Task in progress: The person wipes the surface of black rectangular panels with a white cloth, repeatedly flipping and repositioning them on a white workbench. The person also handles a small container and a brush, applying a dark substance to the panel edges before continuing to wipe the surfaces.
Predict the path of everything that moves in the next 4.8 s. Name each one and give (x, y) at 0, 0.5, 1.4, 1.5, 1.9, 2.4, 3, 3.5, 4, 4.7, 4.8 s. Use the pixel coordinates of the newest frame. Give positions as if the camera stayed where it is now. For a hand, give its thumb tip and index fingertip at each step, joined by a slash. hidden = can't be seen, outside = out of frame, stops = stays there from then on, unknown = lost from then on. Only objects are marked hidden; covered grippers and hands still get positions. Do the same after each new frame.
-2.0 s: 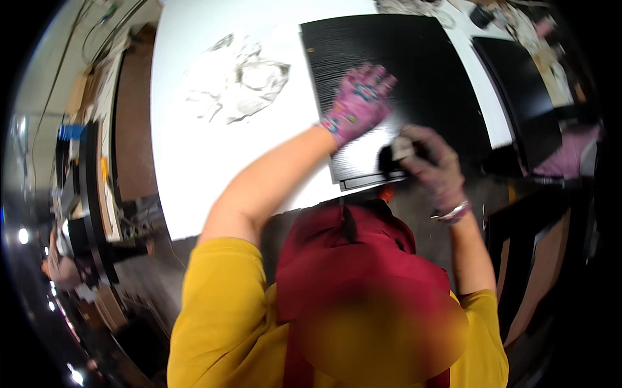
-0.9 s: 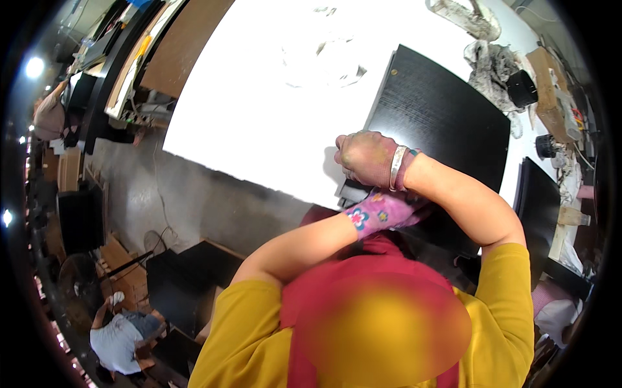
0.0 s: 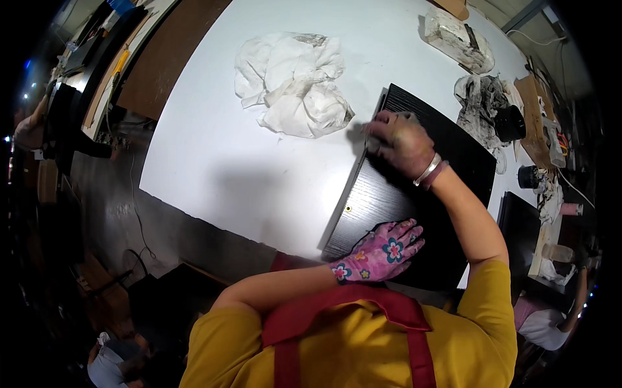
white cloth: (292, 84) (292, 84) (314, 71) (350, 102) (383, 113) (381, 79) (361, 65) (362, 64) (373, 95) (307, 247) (301, 252)
small stained pad: (372, 144) (398, 153) (443, 171) (410, 193) (389, 214) (388, 214) (406, 202) (405, 203) (436, 164) (428, 159) (424, 157)
left hand: (408, 262)/(421, 239) (408, 263)/(422, 240) (324, 85)/(323, 67) (353, 123)/(359, 98) (369, 152)/(380, 134) (385, 107)/(388, 96) (379, 83)/(381, 75) (393, 80)/(394, 71) (392, 132)/(405, 116) (311, 240)/(319, 219) (307, 216)/(318, 196)
right hand: (377, 146)/(369, 131) (364, 135)/(367, 130) (447, 174)/(440, 162) (414, 196)/(409, 184) (387, 222)/(389, 204) (388, 224)/(390, 206) (414, 211)/(403, 195) (411, 209)/(403, 196) (444, 166)/(436, 153) (436, 159)/(428, 147) (434, 157)/(425, 145)

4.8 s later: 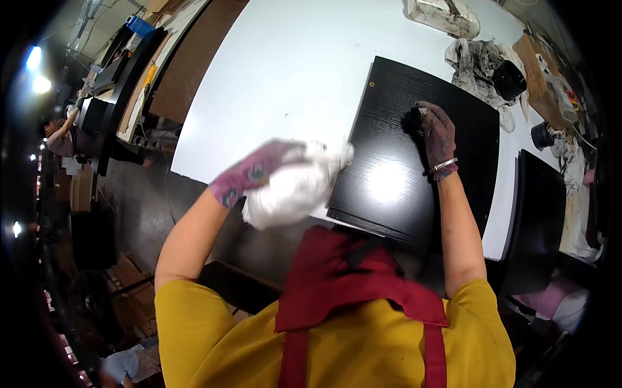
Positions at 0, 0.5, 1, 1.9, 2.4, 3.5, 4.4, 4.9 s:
white cloth: (294, 184) (290, 229) (283, 216) (310, 167) (310, 167) (310, 167) (302, 130) (420, 84)
black wood-grain panel: (416, 153) (416, 153) (416, 153) (417, 156) (364, 56) (431, 169) (424, 165) (424, 165)
small stained pad: (418, 113) (420, 111) (471, 172) (482, 227) (500, 223) (490, 210) (458, 202) (453, 204)
left hand: (308, 166)/(320, 153) (296, 227)/(311, 213) (283, 198)/(291, 184) (340, 158)/(327, 146) outside (366, 138)/(355, 109) (310, 127)/(302, 101) (419, 113)/(419, 95)
right hand: (426, 111)/(418, 103) (425, 111)/(419, 104) (486, 167)/(472, 158) (496, 236)/(488, 217) (516, 229)/(506, 209) (499, 215)/(496, 200) (469, 208)/(459, 192) (464, 215)/(455, 198)

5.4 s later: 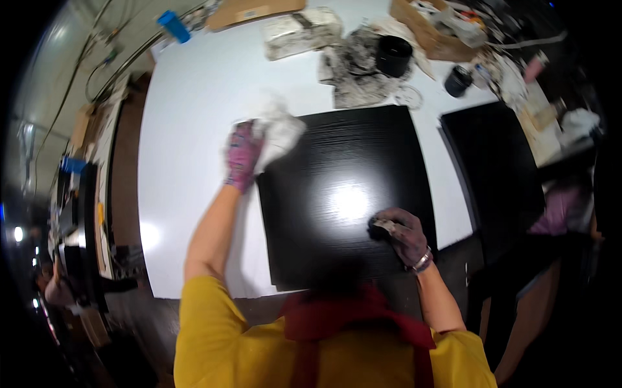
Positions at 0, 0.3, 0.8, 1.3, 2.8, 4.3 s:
white cloth: (272, 134) (370, 170) (330, 139) (285, 230) (209, 217) (209, 217)
small stained pad: (383, 227) (403, 258) (401, 243) (414, 188) (419, 184) (355, 94)
left hand: (262, 133)/(254, 122) (385, 198)/(393, 177) (332, 139)/(332, 120) (290, 262)/(293, 241) (277, 221)/(272, 218) (315, 174)/(310, 145)
right hand: (389, 233)/(380, 226) (409, 258)/(393, 250) (409, 249)/(402, 239) (432, 179)/(413, 173) (435, 183)/(415, 168) (353, 100)/(349, 84)

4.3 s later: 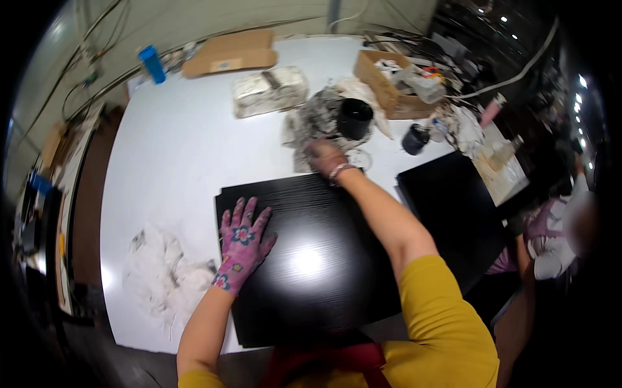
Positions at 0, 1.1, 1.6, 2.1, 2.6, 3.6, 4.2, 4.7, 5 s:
small jar of black paste: (415, 140) hidden (354, 251) (269, 322) (230, 320) (220, 283) (218, 289) (184, 218) (171, 223)
thin metal spatula: hidden hidden hidden (266, 321) (252, 307) (232, 287) (250, 284) (230, 207) (225, 176)
left hand: (272, 237)/(267, 208) (282, 207)/(277, 187) (309, 311)/(305, 254) (278, 357)/(247, 293) (232, 340)/(212, 291) (221, 308)/(203, 254) (215, 317)/(203, 255) (194, 233)/(171, 206) (182, 248)/(149, 220)
right hand: (308, 161)/(305, 145) (453, 170)/(452, 158) (368, 287)/(366, 272) (301, 348)/(292, 326) (237, 326)/(228, 319) (244, 290)/(251, 292) (258, 294)/(246, 293) (242, 213)/(243, 211) (230, 164)/(235, 167)

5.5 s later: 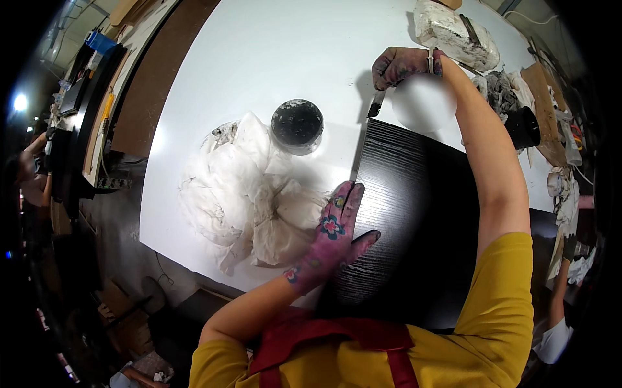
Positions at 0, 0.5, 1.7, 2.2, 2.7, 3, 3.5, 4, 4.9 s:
black wood-grain panel: (413, 228) (413, 228) (413, 228) (406, 254) (394, 253) (393, 249) (403, 242) (412, 235) (412, 235)
small jar of black paste: (296, 126) (296, 126) (296, 126) (296, 126) (296, 126) (296, 126) (296, 126) (296, 126) (341, 47)
thin metal spatula: (376, 103) (371, 107) (464, 166) (317, 340) (313, 334) (311, 336) (316, 347) (386, 222) hidden
right hand: (388, 83)/(384, 87) (379, 92)/(376, 93) (479, 194)/(470, 175) (319, 346)/(323, 337) (306, 340)/(311, 333) (303, 340)/(307, 333) (312, 349)/(317, 342) (390, 256)/(397, 244) (419, 244)/(435, 223)

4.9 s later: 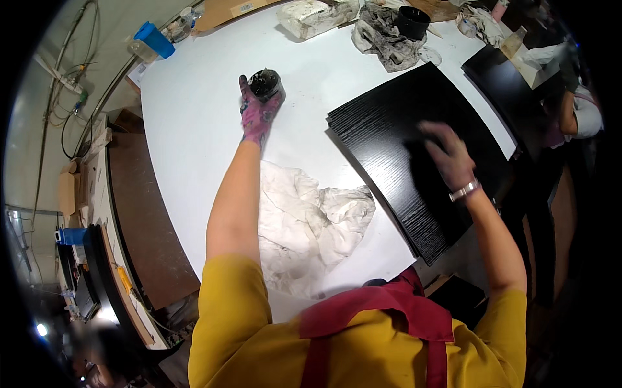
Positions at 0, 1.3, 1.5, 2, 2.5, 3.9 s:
small stained pad: hidden hidden hidden (416, 57) (359, 84) (412, 66)
left hand: (281, 97)/(243, 79) (305, 214)/(281, 198) (299, 212)/(281, 200) (324, 190)/(306, 172) (430, 160)/(418, 134) (421, 167)/(413, 138)
right hand: (427, 147)/(422, 127) (384, 55)/(385, 48) (387, 59)/(385, 52) (423, 47)/(410, 47) (358, 81)/(345, 80) (414, 68)/(406, 64)

